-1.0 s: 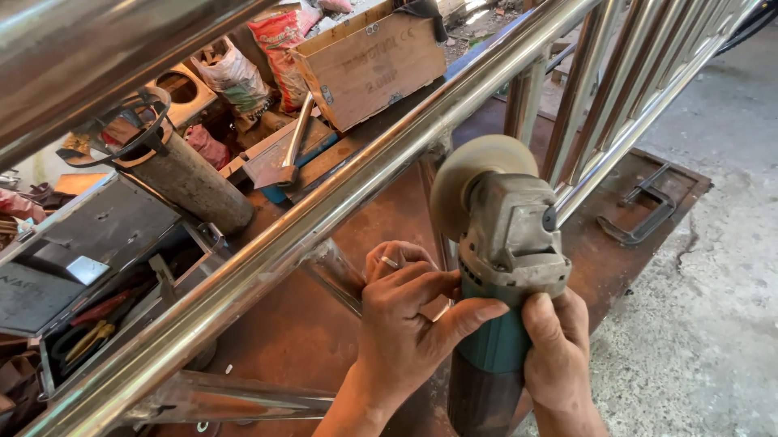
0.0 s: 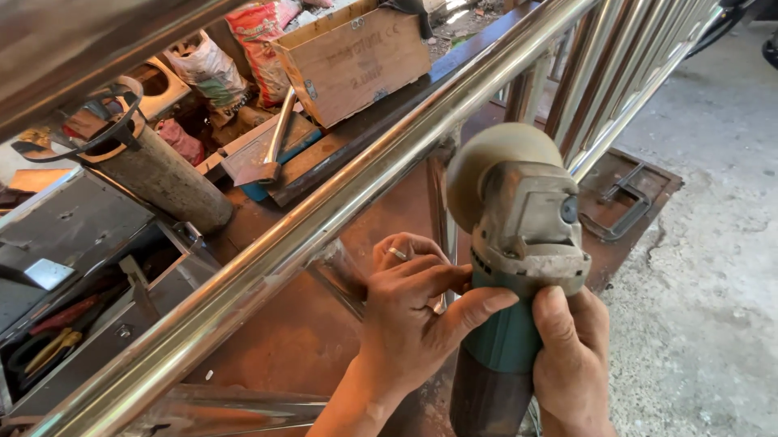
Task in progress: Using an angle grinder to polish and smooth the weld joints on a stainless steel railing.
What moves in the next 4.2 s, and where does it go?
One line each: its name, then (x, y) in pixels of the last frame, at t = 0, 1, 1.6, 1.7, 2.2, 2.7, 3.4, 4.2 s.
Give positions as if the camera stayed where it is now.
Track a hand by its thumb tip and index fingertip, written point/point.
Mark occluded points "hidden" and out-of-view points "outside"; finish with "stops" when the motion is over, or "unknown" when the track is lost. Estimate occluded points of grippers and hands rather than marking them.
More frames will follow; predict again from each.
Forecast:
teal and grey angle grinder: (513, 269) (510, 293) (548, 279) (578, 270) (653, 208) (654, 204) (760, 134) (725, 146)
cigarette: (397, 254) (389, 276) (431, 271) (416, 255) (588, 211) hidden hidden hidden
left hand: (510, 300)/(484, 291) (464, 315)/(471, 324) (532, 315)/(516, 300) (511, 268)/(512, 270) (575, 192)/(587, 218) (736, 243)/(677, 210) outside outside/(760, 133)
right hand: (550, 296)/(523, 273) (545, 315)/(531, 282) (570, 312)/(553, 279) (607, 304)/(584, 272) (703, 226)/(676, 212) (675, 221)/(618, 218) (766, 145)/(703, 143) (739, 161)/(679, 162)

